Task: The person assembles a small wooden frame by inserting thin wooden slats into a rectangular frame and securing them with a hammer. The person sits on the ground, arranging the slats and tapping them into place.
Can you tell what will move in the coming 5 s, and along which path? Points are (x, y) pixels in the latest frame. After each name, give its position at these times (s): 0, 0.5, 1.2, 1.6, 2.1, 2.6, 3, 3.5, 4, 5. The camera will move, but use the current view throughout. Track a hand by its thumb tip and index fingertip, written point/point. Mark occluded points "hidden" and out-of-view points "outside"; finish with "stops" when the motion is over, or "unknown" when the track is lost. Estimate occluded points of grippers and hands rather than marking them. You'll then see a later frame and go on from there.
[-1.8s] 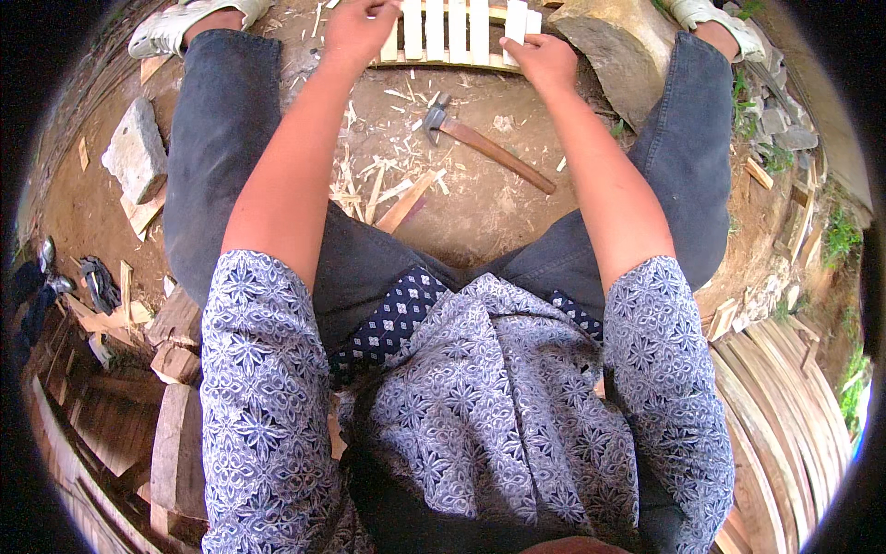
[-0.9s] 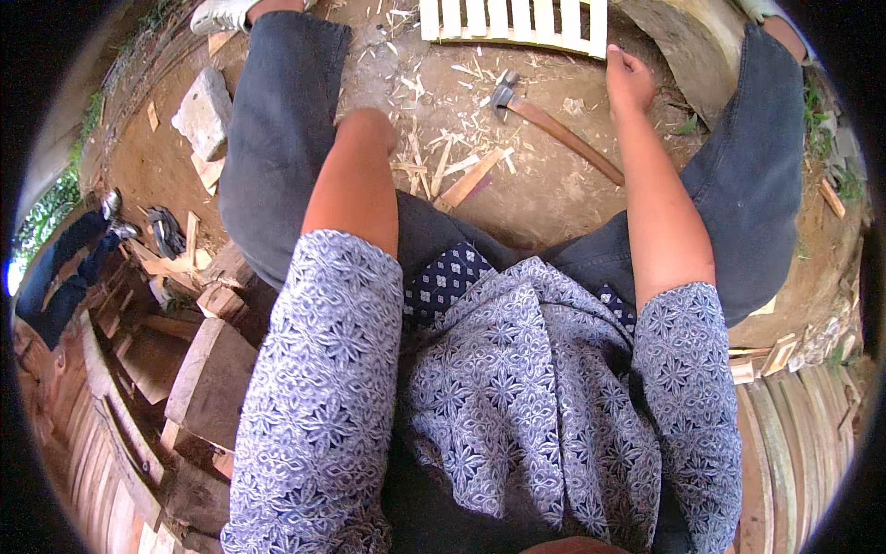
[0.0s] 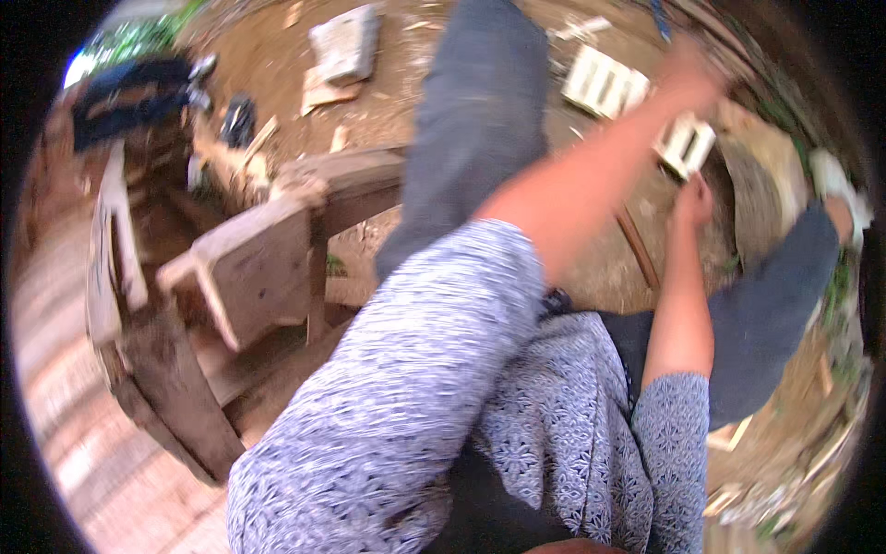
slatted wooden frame: (637, 108) (655, 116) (640, 112) stops
left hand: (714, 108)/(696, 87) (639, 111)/(637, 93) (657, 154)/(655, 128) (656, 152)/(653, 129) (655, 153)/(654, 131) (657, 157)/(656, 130) (656, 154)/(654, 127) (644, 140)/(636, 116) (642, 140)/(635, 116) (628, 115)/(618, 97)
right hand: (693, 175)/(694, 175) (687, 168)/(692, 169) (666, 147)/(677, 158) (667, 147)/(675, 158) (668, 147)/(675, 157) (669, 146)/(677, 158) (667, 146)/(677, 159) (669, 147)/(679, 159) (669, 146)/(678, 159) (682, 151)/(682, 163)

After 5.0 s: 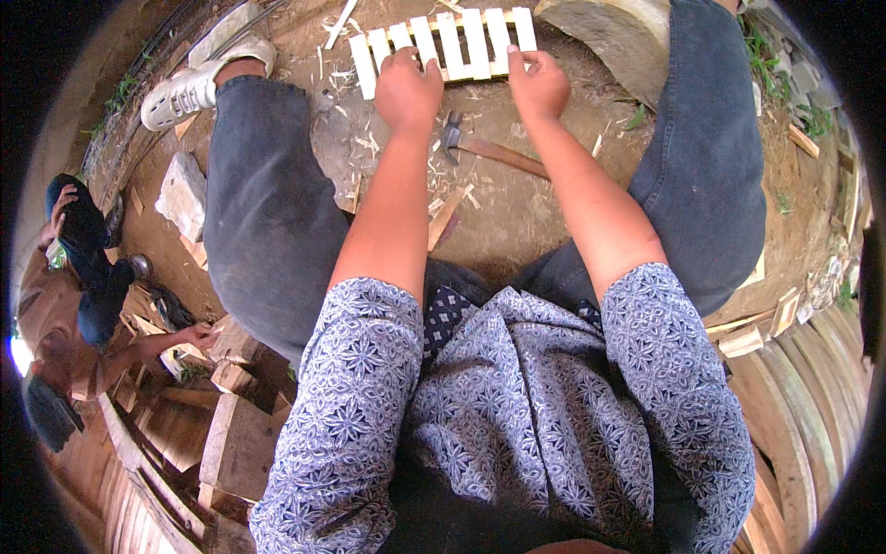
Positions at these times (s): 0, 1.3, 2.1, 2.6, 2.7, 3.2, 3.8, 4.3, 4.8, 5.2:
left hand: (434, 64)/(414, 55) (444, 67)/(425, 59) (423, 66)/(400, 58) (415, 63)/(399, 59) (389, 60)/(381, 58) (369, 86)/(372, 77) (369, 77)/(367, 67) (367, 78)/(366, 71) (371, 76)/(374, 72) (373, 75)/(373, 71)
right hand: (509, 51)/(520, 60) (531, 55)/(539, 63) (531, 54)/(541, 63) (533, 54)/(544, 63) (540, 55)/(551, 63) (544, 53)/(546, 58) (492, 85)/(547, 47) (493, 84)/(545, 47) (479, 85)/(502, 73) (484, 83)/(502, 72)

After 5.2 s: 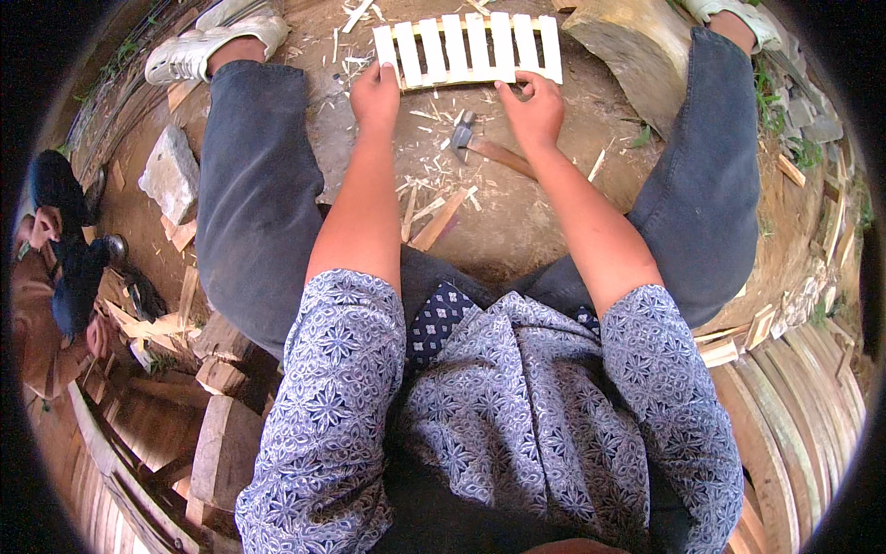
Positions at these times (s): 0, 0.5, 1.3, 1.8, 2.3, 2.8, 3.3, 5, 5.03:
small open wooden box: (738, 292) (738, 292) (738, 292) (738, 292) (738, 292) (721, 274) (715, 259) (728, 279) (732, 282)
left hand: (387, 65)/(386, 61) (386, 66)/(389, 70) (385, 77)/(385, 67) (414, 89)/(399, 58) (410, 88)/(398, 59) (400, 85)/(375, 44) (392, 53)/(367, 36) (381, 30)/(381, 23) (390, 29)/(389, 22)
right hand: (499, 87)/(517, 79) (498, 86)/(516, 79) (632, 42)/(628, 49) (763, 233)/(752, 226) (756, 226)/(749, 218) (732, 290)/(729, 289) (712, 263)/(710, 268) (704, 271)/(709, 272) (712, 272)/(715, 273)

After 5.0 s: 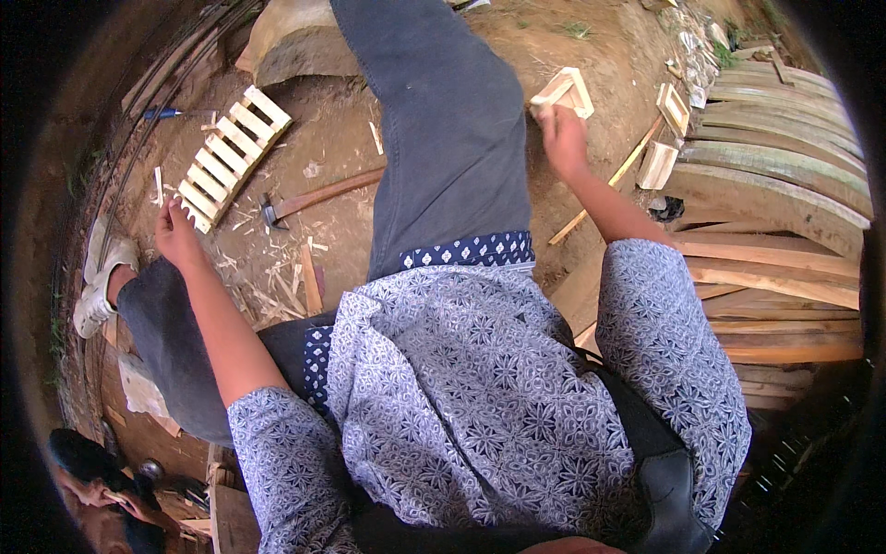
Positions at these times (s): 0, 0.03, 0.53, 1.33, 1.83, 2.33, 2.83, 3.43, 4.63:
small open wooden box: (563, 96) (568, 94) (406, 66) (180, 270) (479, 94) (643, 108) (647, 97) stops
left hand: (171, 202)/(171, 196) (174, 197)/(173, 191) (464, 158)/outside (175, 356)/(165, 226) (288, 186)/(359, 132) (215, 220)/(262, 193) (271, 178)/(272, 167) (227, 213)/(232, 212) (254, 258)/(255, 262)
right hand: (544, 113)/(553, 109) (551, 107)/(559, 104) (502, 36)/(434, 20) (310, 148)/(288, 194) (523, 117)/(494, 132) (647, 127)/(623, 122) (409, 30)/(380, 10) (472, 4)/outside (685, 183)/(690, 184)

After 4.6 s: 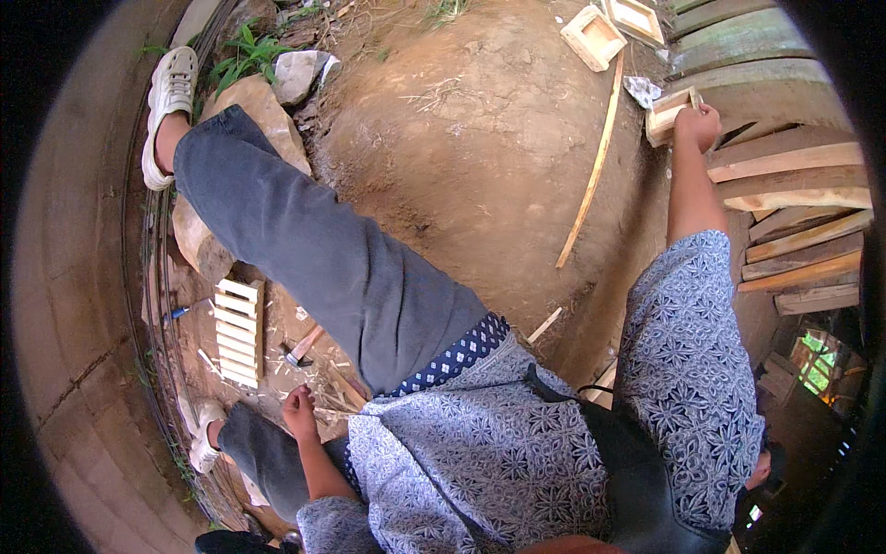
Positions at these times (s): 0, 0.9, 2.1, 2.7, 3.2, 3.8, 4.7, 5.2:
claw hammer with wooden handle: (307, 342) (307, 342) (316, 325) (316, 326) (317, 325) (267, 356) (226, 389) (230, 388)
shallow wooden tray: (673, 115) (639, 65) hidden hidden hidden hidden hidden hidden
left hand: (302, 386)/(306, 386) (286, 385)/(289, 382) (220, 368)/(220, 367) (225, 357)/(222, 357) (226, 356)/(224, 356) (228, 353)/(224, 353) (228, 352)/(225, 353) (240, 351)/(227, 371)
right hand: (694, 109)/(702, 106) (643, 88)/(650, 83) (330, 322)/(318, 313) (329, 325)/(319, 312) (330, 324)/(318, 312) (271, 347)/(280, 343) (224, 372)/(227, 364) (229, 370)/(228, 363)

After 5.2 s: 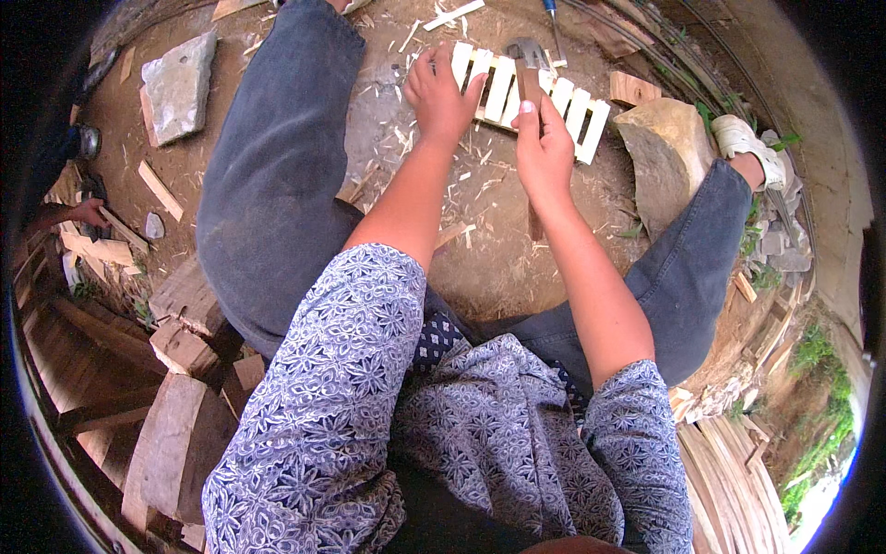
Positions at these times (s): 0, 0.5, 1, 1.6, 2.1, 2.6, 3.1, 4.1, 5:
claw hammer with wooden handle: (532, 122) (529, 94) (520, 108) (528, 102) (540, 103) (526, 119) (515, 123) (513, 117) (525, 157)
left hand: (482, 78)/(450, 45) (485, 81)/(454, 52) (489, 79)/(458, 50) (484, 82)/(454, 54) (485, 79)/(454, 51) (493, 79)/(461, 52) (480, 96)/(451, 54) stops
right hand: (528, 105)/(522, 92) (535, 79)/(517, 89) (516, 94)/(517, 85) (525, 97)/(517, 84) (527, 106)/(522, 97) (523, 103)/(527, 91) (510, 112)/(525, 95) (510, 104)/(512, 99) (531, 130)/(519, 127)

